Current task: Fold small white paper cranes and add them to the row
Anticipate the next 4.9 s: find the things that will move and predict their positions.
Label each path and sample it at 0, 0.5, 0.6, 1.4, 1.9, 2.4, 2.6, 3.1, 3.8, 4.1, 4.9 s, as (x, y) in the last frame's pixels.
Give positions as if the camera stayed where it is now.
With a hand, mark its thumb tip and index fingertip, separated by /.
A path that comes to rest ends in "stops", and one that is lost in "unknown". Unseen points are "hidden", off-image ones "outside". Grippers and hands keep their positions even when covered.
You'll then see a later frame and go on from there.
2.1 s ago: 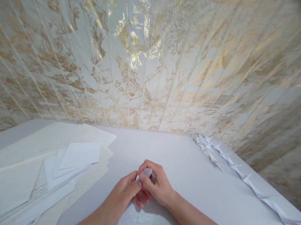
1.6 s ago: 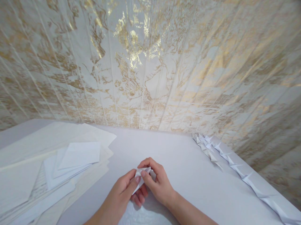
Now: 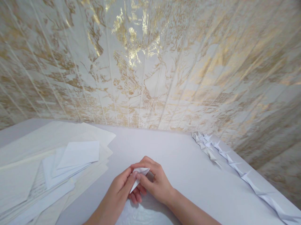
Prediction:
partly folded white paper crane: (139, 175) (139, 176) (139, 176) (144, 175) (143, 174) (144, 171) (144, 170) (143, 167) (142, 170) (142, 171) (143, 169)
left hand: (141, 170)/(144, 175) (141, 170)/(143, 181) (140, 169)/(143, 182) (143, 173)/(141, 190) (142, 170)/(143, 185) (145, 174)/(145, 181) (144, 174)/(144, 182) (142, 173)/(143, 181) (143, 173)/(142, 184) (143, 174)/(142, 185) (145, 175)/(146, 181)
right hand: (136, 174)/(130, 169) (141, 167)/(132, 169) (141, 168)/(131, 168) (151, 157)/(134, 169) (137, 170)/(132, 168) (140, 170)/(136, 162) (140, 167)/(137, 160) (136, 171)/(139, 157) (139, 166)/(140, 157) (142, 161)/(141, 155) (137, 168)/(140, 153)

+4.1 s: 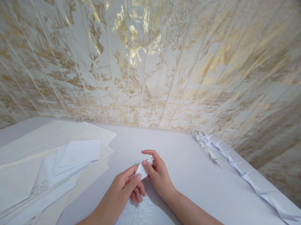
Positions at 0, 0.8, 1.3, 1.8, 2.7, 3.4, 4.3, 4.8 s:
partly folded white paper crane: (142, 170) (143, 168) (144, 168) (143, 168) (143, 169) (142, 172) (140, 176) (137, 170)
left hand: (143, 172)/(143, 184) (146, 174)/(147, 180) (146, 174)/(148, 178) (146, 174)/(146, 181) (146, 175)/(146, 183) (144, 173)/(145, 181) (144, 169)/(142, 183) (137, 162)/(137, 164)
right hand: (143, 160)/(142, 154) (138, 167)/(140, 152) (139, 165)/(140, 154) (138, 166)/(138, 157) (138, 167)/(137, 159) (142, 161)/(142, 154) (146, 160)/(138, 157) (142, 167)/(139, 165)

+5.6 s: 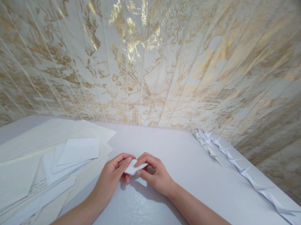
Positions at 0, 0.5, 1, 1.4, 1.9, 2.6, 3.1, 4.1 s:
left hand: (134, 158)/(135, 161) (138, 162)/(137, 161) (137, 165)/(136, 159) (136, 164)/(136, 159) (137, 164)/(137, 159) (138, 164)/(136, 160) (138, 166)/(138, 161) (134, 162)/(133, 166)
right hand: (136, 172)/(135, 171) (140, 162)/(143, 167) (140, 161)/(141, 166) (141, 161)/(141, 166) (141, 161)/(140, 164) (140, 163)/(139, 161) (140, 163)/(140, 164) (139, 162)/(140, 167)

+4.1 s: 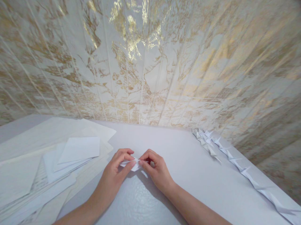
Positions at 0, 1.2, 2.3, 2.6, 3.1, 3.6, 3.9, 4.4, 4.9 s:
partly folded white paper crane: (135, 165) (137, 170) (135, 171) (136, 171) (136, 171) (137, 174) (137, 175) (136, 177) (134, 179)
left hand: (134, 161)/(134, 165) (137, 164)/(137, 169) (137, 164)/(133, 170) (136, 164)/(133, 168) (136, 165)/(135, 168) (139, 166)/(136, 170) stops

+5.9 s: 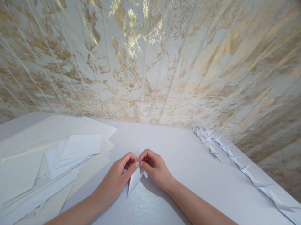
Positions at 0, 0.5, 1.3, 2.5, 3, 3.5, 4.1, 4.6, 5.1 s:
partly folded white paper crane: (135, 177) (136, 177) (136, 178) (137, 175) (137, 168) (137, 166) (138, 163) (137, 160) (138, 163)
left hand: (140, 161)/(137, 169) (141, 162)/(137, 170) (140, 162)/(137, 169) (140, 163)/(137, 166) (138, 160)/(137, 161) (137, 159)/(135, 165) (138, 158)/(135, 166) (133, 155)/(130, 164) (137, 158)/(134, 166)
right hand: (141, 164)/(140, 164) (140, 164)/(140, 164) (141, 164)/(140, 164) (140, 160)/(139, 161) (140, 160)/(140, 162) (141, 160)/(142, 162) (143, 158)/(145, 157) (152, 146)/(152, 144) (144, 155)/(145, 162)

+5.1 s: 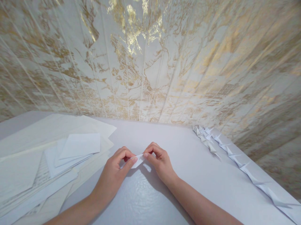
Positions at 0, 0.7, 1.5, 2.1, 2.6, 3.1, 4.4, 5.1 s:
left hand: (137, 157)/(134, 165) (136, 154)/(134, 162) (138, 157)/(136, 165) (140, 161)/(133, 170) (140, 160)/(132, 170) (137, 159)/(129, 169) (140, 162)/(134, 171) (139, 160)/(133, 169)
right hand: (144, 154)/(145, 161) (142, 158)/(140, 160) (139, 158)/(141, 161) (139, 158)/(142, 162) (139, 157)/(142, 162) (138, 160)/(140, 166) (139, 158)/(142, 163) (139, 158)/(143, 162)

